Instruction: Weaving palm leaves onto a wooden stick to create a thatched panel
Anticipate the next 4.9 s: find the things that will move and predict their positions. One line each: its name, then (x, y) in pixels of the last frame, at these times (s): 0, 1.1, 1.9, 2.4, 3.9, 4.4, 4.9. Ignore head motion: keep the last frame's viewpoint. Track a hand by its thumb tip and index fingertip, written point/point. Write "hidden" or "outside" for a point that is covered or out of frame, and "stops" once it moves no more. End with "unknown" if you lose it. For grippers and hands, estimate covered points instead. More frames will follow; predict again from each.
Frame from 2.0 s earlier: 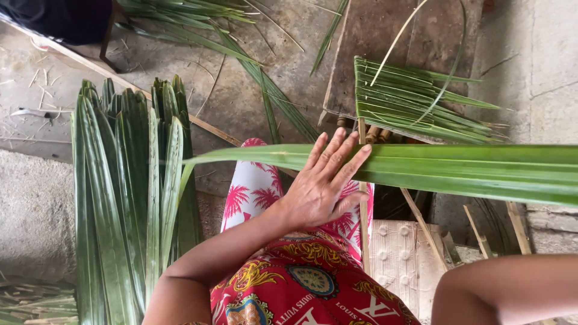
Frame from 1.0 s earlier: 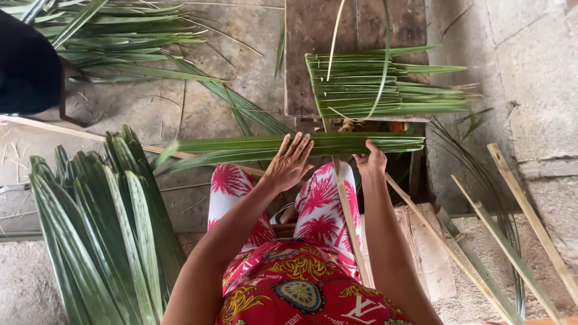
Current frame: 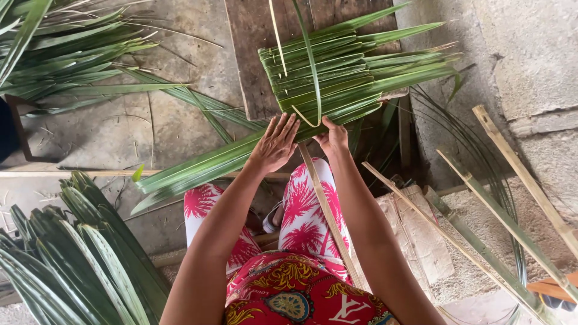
pair of long green palm leaves: (275, 144) (276, 137) (316, 125) (323, 127) (334, 117) (330, 111) (328, 110)
left hand: (297, 146)/(299, 122) (277, 134)/(277, 134) (297, 124)/(293, 131) (293, 122)/(293, 125) (287, 131)/(298, 131) (286, 129)/(301, 135) (277, 126)/(289, 130)
right hand: (323, 115)/(327, 119) (305, 121)/(314, 126) (303, 124)/(308, 132) (342, 112)/(333, 129) (342, 112)/(345, 119) (337, 100)/(341, 110) (335, 97)/(342, 110)

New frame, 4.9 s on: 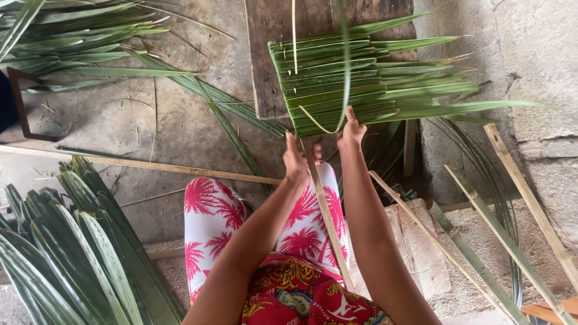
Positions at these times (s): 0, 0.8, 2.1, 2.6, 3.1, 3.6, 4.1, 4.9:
pair of long green palm leaves: (341, 118) (344, 118) (349, 119) stops
thin flexible stitching strip: (343, 14) (343, 14) (341, 23) (362, 40) (373, 31) (371, 61) (433, 11) (400, 52)
left hand: (289, 131)/(300, 135) (298, 114)/(297, 121) (302, 104)/(298, 107) (305, 104)/(302, 104) (307, 102)/(304, 102) (299, 115)/(301, 111) (288, 98)/(292, 95) (280, 128)/(282, 127)
right hand: (349, 106)/(354, 119) (312, 112)/(315, 127) (308, 112)/(317, 125) (309, 109)/(316, 120) (310, 109)/(319, 120) (308, 112)/(315, 123) (311, 102)/(320, 110) (316, 109)/(317, 121)

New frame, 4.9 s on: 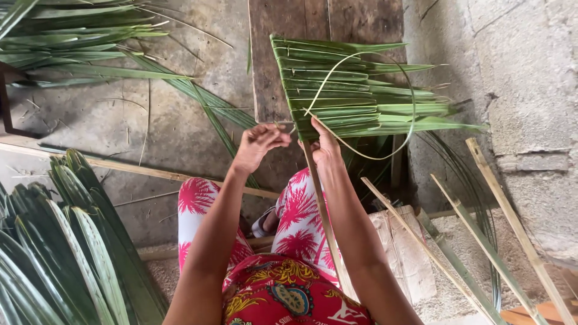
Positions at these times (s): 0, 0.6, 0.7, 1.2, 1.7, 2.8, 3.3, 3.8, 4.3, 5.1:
thatched palm panel on a wooden stick: (331, 88) (328, 89) (328, 89) (327, 88) (326, 92) (327, 97) (326, 97) (328, 94) (324, 93) (322, 96)
pair of long green palm leaves: (347, 127) (346, 129) (346, 129) (346, 129) (344, 128) (341, 131) (341, 132) (342, 131) (339, 131) (335, 131)
thin flexible stitching strip: (397, 65) (380, 86) (385, 77) (391, 76) (346, 94) (296, 37) (310, 53) (316, 58) (332, 68) (366, 99)
left hand: (280, 132)/(281, 131) (294, 135)/(294, 137) (294, 136)/(295, 138) (296, 136)/(298, 139) (300, 132)/(298, 132) outside/(285, 9) (304, 97)/(300, 97) (287, 136)/(290, 132) (328, 172)/(319, 178) (334, 200)/(337, 206)
right hand: (312, 117)/(312, 129) (306, 116)/(314, 127) (308, 117)/(316, 127) (307, 117)/(311, 129) (305, 122)/(311, 129) (298, 119)/(311, 133) (301, 122)/(310, 135) (304, 127)/(309, 139) (307, 132)/(313, 146) (297, 122)/(308, 139)

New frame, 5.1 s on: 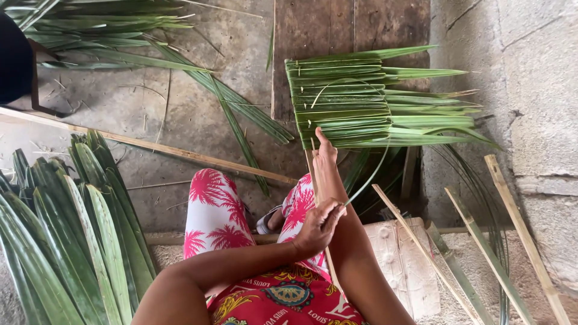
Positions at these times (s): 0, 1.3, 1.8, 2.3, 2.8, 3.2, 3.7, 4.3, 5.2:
thatched palm panel on a wooden stick: (340, 102) (337, 96) (334, 101) (334, 101) (343, 95) (348, 90) stops
thin flexible stitching strip: (387, 108) (355, 26) stops
dark green palm leaf: hidden hidden (58, 268) (58, 268) (62, 273) (61, 282) (176, 287) (180, 296) (186, 292)
long green palm leaf: hidden hidden hidden hidden hidden hidden (43, 321) (43, 321) (47, 288)
left hand: (344, 208)/(346, 214) (175, 210)/(168, 198) (67, 278)/(55, 278) (59, 279)/(44, 287) (45, 275)/(52, 279) (41, 263)/(51, 262) (166, 259)/(171, 251) (108, 269)/(92, 270) (42, 271)/(36, 270)
right hand: (312, 126)/(321, 144) (327, 124)/(319, 135) (336, 154)/(346, 147) (329, 171)/(336, 161) (311, 175)/(316, 166) (259, 194)/(252, 189) (182, 228)/(178, 221) (189, 233)/(184, 223) (194, 237)/(190, 225)

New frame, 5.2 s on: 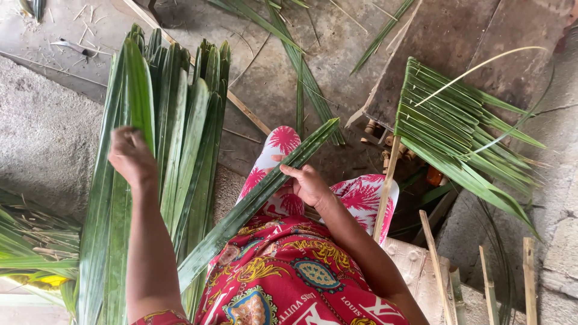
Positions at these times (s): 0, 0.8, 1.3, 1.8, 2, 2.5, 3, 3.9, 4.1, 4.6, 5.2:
dark green palm leaf: (246, 209) (262, 194) (264, 193) (277, 187) (278, 187) (329, 165) (472, 184) (360, 148) (361, 151) (357, 150) (347, 152)
long green palm leaf: (142, 144) (270, 181) (265, 161) (273, 177) (274, 177) (328, 155) (474, 156) (349, 129) (345, 133) (341, 132) (331, 138)
left hand: (137, 131)/(134, 127) (285, 158)/(286, 153) (279, 145)/(282, 125) (288, 158)/(288, 140) (290, 158)/(291, 139) (305, 144)/(295, 113) (360, 163)/(364, 129) (385, 167)/(401, 150) (388, 167)/(403, 152) (396, 162)/(402, 151) (392, 154)/(376, 156)
right hand: (278, 166)/(273, 157) (302, 162)/(298, 150) (299, 153)/(295, 147) (298, 152)/(297, 149) (299, 152)/(297, 151) (378, 119)/(394, 122) unknown

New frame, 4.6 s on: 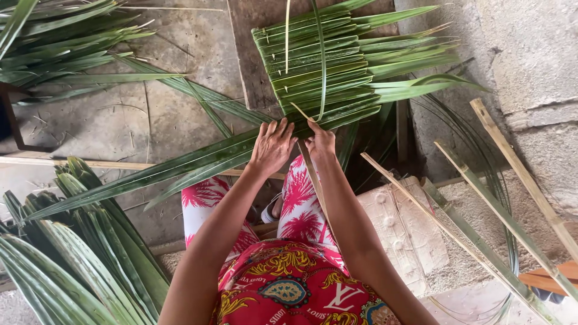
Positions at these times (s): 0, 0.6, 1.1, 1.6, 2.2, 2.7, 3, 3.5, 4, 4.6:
dark green palm leaf: (262, 148) (261, 151) (321, 126) (325, 128) (332, 118) (336, 129) (332, 118) (332, 115) (333, 108) (332, 109)
long green palm leaf: (230, 149) (234, 154) (317, 121) (319, 124) (325, 114) (326, 127) (323, 115) (323, 112) (323, 105) (322, 107)
left hand: (295, 138)/(293, 124) (295, 127)/(285, 137) (297, 123)/(292, 128) (301, 122)/(296, 125) (299, 117)/(293, 124) (276, 127)/(287, 129) (286, 134)/(300, 137) (281, 130)/(298, 133) (290, 111)/(290, 123) (289, 109)/(289, 117)
right hand: (307, 119)/(312, 124) (307, 122)/(315, 126) (304, 122)/(312, 129) (345, 113)/(326, 135) (338, 111)/(341, 117) (339, 120)/(340, 127) (339, 111)/(341, 119) (337, 105)/(339, 114) (334, 98)/(342, 110) (334, 98)/(344, 110)

